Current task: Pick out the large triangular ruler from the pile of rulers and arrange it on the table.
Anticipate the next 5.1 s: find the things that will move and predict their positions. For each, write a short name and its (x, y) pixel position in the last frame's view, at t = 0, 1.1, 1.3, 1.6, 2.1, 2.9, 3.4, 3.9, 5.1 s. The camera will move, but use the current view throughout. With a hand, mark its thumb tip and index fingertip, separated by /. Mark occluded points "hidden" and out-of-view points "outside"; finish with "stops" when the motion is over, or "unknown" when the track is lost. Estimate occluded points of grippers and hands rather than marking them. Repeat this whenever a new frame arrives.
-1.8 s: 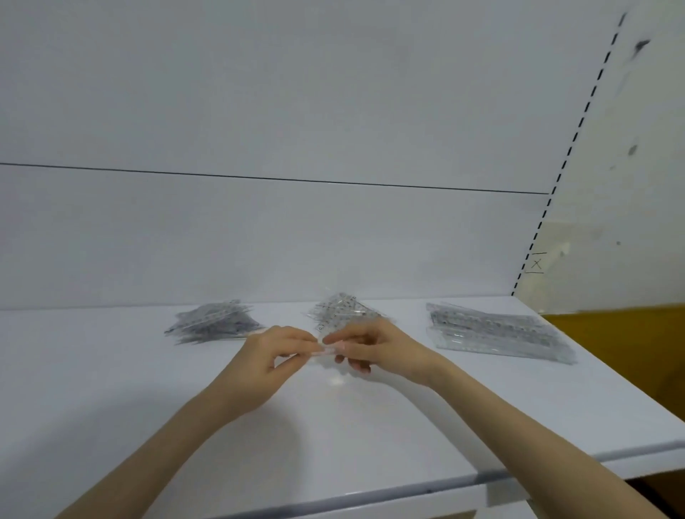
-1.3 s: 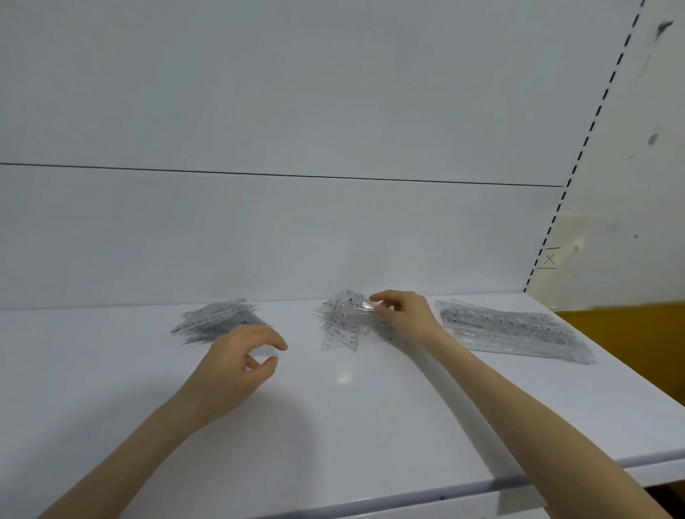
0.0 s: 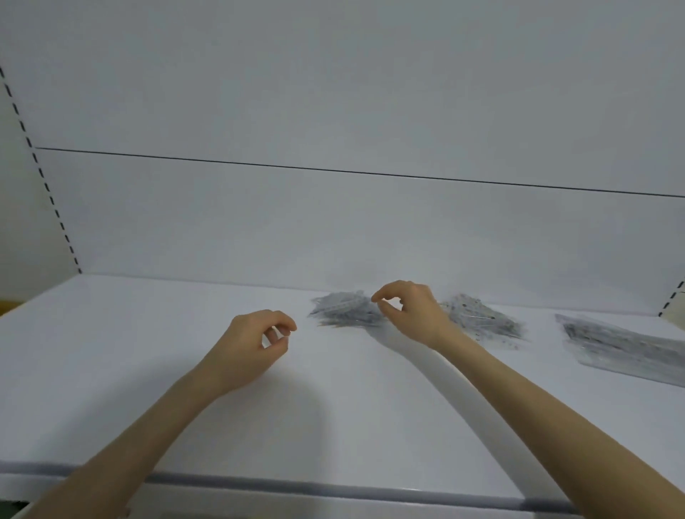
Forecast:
stack of clear triangular rulers: hidden (313, 301) (308, 303) (285, 305) (278, 307) (288, 307) (283, 309) (278, 309) (289, 308)
clear triangular ruler: hidden hidden hidden hidden (348, 282) (320, 302) hidden hidden hidden
left hand: (282, 338)/(297, 334) (327, 321)/(328, 297) (310, 317)/(314, 297) (287, 318)/(292, 303) (281, 300)/(288, 296) (294, 282)/(313, 290) (283, 287)/(301, 292) (278, 284)/(296, 291) (287, 275)/(319, 295)
right hand: (382, 300)/(371, 300) (332, 303)/(333, 304) (354, 272)/(353, 281) (356, 296)/(363, 300) (381, 283)/(382, 287) (342, 275)/(351, 292) (348, 281)/(366, 294) (365, 295)/(365, 299) (324, 292)/(315, 290)

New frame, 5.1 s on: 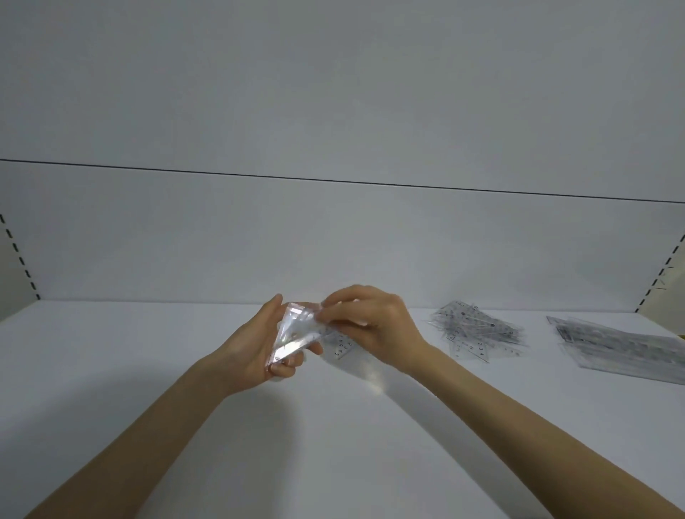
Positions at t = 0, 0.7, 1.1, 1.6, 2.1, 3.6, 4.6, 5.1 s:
stack of clear triangular rulers: (293, 332) (280, 332) (276, 331) (297, 333) (270, 329) (308, 332) (309, 339) (276, 335)
left hand: (287, 295)/(322, 315) (287, 311)/(299, 318) (280, 308)/(295, 311) (304, 300)/(324, 313) (273, 301)/(289, 307) (317, 366)/(325, 326) (316, 368)/(320, 339) (286, 361)/(289, 334)
right hand: (332, 313)/(322, 311) (352, 334)/(358, 306) (360, 310)/(361, 310) (308, 322)/(319, 318) (348, 335)/(352, 311) (337, 323)/(335, 307) (347, 305)/(354, 311) (345, 313)/(347, 305)

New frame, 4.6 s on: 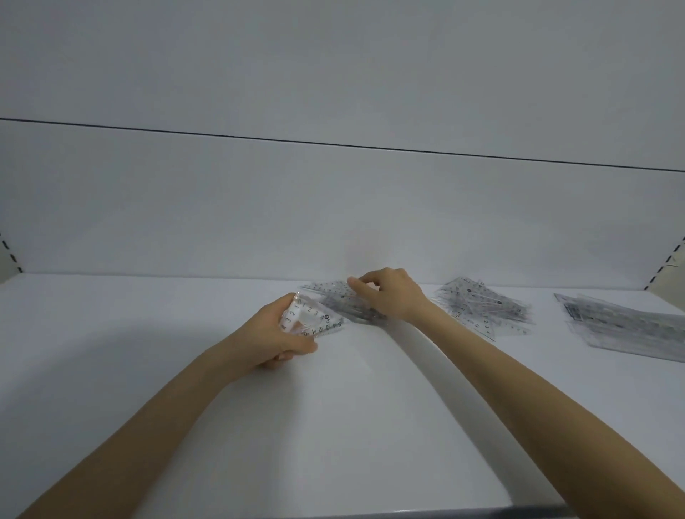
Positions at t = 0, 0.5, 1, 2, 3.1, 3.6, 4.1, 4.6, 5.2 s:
stack of clear triangular rulers: (308, 317) (273, 312) (278, 320) (282, 311) (291, 310) (303, 310) (282, 318) (295, 314) (300, 320)
left hand: (315, 347)/(320, 317) (284, 340)/(286, 311) (277, 292)/(293, 310) (289, 340)/(292, 314) (299, 352)/(309, 312) (308, 333)/(314, 310) (290, 353)/(292, 321) (304, 358)/(314, 317) (316, 339)/(321, 314)
right hand: (348, 281)/(355, 287) (345, 289)/(348, 280) (362, 274)/(359, 261) (360, 294)/(372, 301) (360, 297)/(354, 282) (330, 290)/(330, 283) (347, 304)/(366, 289) (321, 321)/(319, 302) (313, 308)/(313, 302)

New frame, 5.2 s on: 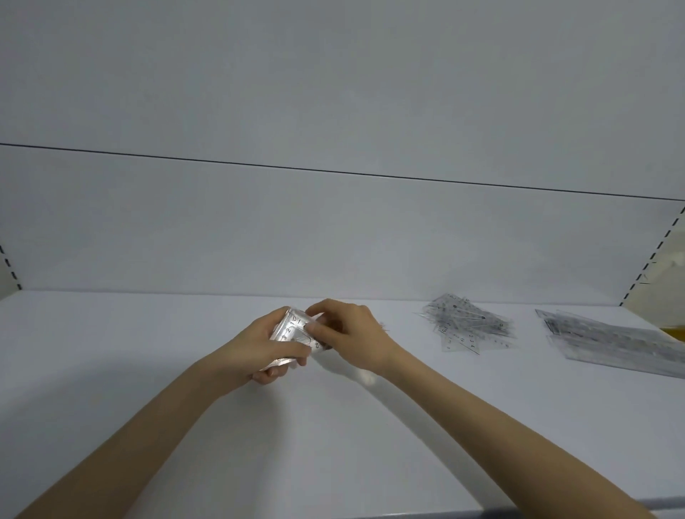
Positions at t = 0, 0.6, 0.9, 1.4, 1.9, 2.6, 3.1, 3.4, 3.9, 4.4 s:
stack of clear triangular rulers: (294, 334) (292, 339) (291, 337) (308, 329) (292, 329) (291, 329) (305, 323) (307, 329) (313, 332) (315, 342)
left hand: (310, 352)/(315, 328) (299, 369)/(309, 329) (292, 370)/(305, 325) (315, 368)/(327, 318) (297, 359)/(307, 316) (285, 353)/(305, 314) (313, 336)/(322, 307) (307, 345)/(324, 312) (329, 358)/(334, 315) (320, 382)/(330, 341)
right hand: (307, 323)/(307, 317) (347, 326)/(345, 308) (360, 318)/(355, 313) (321, 316)/(322, 305) (368, 295)/(371, 291) (400, 313)/(400, 315) (366, 334)/(365, 332) (355, 331)/(356, 331) (335, 331)/(348, 328) (329, 350)/(341, 344)

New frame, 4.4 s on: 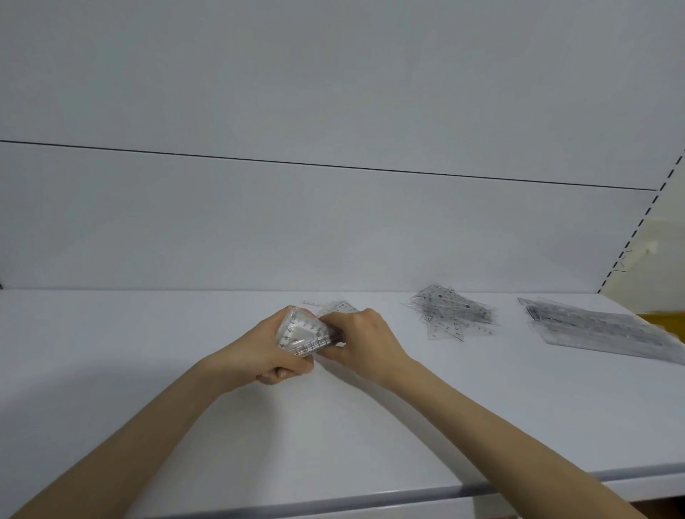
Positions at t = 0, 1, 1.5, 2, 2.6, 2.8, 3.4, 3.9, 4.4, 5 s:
stack of clear triangular rulers: (303, 333) (273, 315) (273, 319) (294, 325) (293, 329) (297, 328) (274, 315) (269, 316) (299, 323) (291, 313)
clear triangular ruler: hidden (343, 310) (348, 298) (298, 324) (299, 328) (303, 328) hidden hidden hidden hidden
left hand: (308, 371)/(318, 331) (288, 334)/(288, 317) (288, 311)/(288, 312) (291, 289)/(316, 322) (288, 292)/(316, 324) (292, 292)/(313, 325) (288, 322)/(286, 313) (289, 344)/(287, 313) (314, 292)/(321, 310) (311, 330)/(307, 311)
right hand: (317, 339)/(329, 334) (364, 304)/(368, 306) (371, 293)/(371, 297) (313, 308)/(310, 306) (331, 308)/(328, 309) (316, 310)/(318, 309) (357, 323)/(373, 307) (368, 319)/(368, 318) (331, 307)/(329, 307) (349, 292)/(343, 287)

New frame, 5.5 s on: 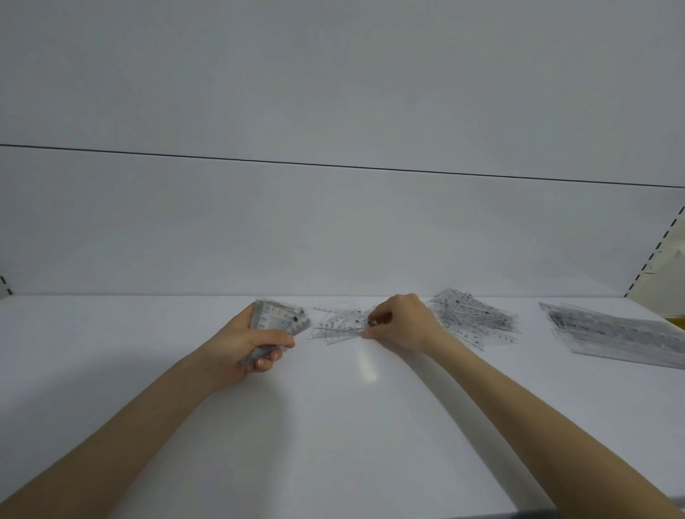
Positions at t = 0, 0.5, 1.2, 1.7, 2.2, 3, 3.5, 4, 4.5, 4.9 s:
stack of clear triangular rulers: (275, 322) (282, 333) (283, 329) (273, 329) (264, 326) (288, 328) (276, 323) (269, 323) (292, 328) (292, 335)
clear triangular ruler: hidden hidden hidden (346, 325) (354, 319) (307, 317) hidden hidden hidden hidden
clear triangular ruler: hidden hidden hidden hidden hidden (352, 332) (352, 327) (343, 326) (340, 308) hidden
left hand: (296, 344)/(292, 318) (297, 310)/(300, 320) (305, 357)/(301, 329) (293, 354)/(289, 328) (286, 347)/(281, 324) (287, 296)/(307, 320) (297, 345)/(291, 321) (289, 348)/(284, 322) (294, 298)/(307, 321) (303, 293)/(322, 320)
right hand: (361, 334)/(371, 329) (363, 321)/(362, 322) (367, 315)/(376, 300) (367, 336)/(376, 327) (387, 323)/(386, 323) (349, 315)/(350, 319) (362, 337)/(380, 311) (366, 331)/(376, 327) (364, 306)/(364, 315) (327, 332)/(307, 308)

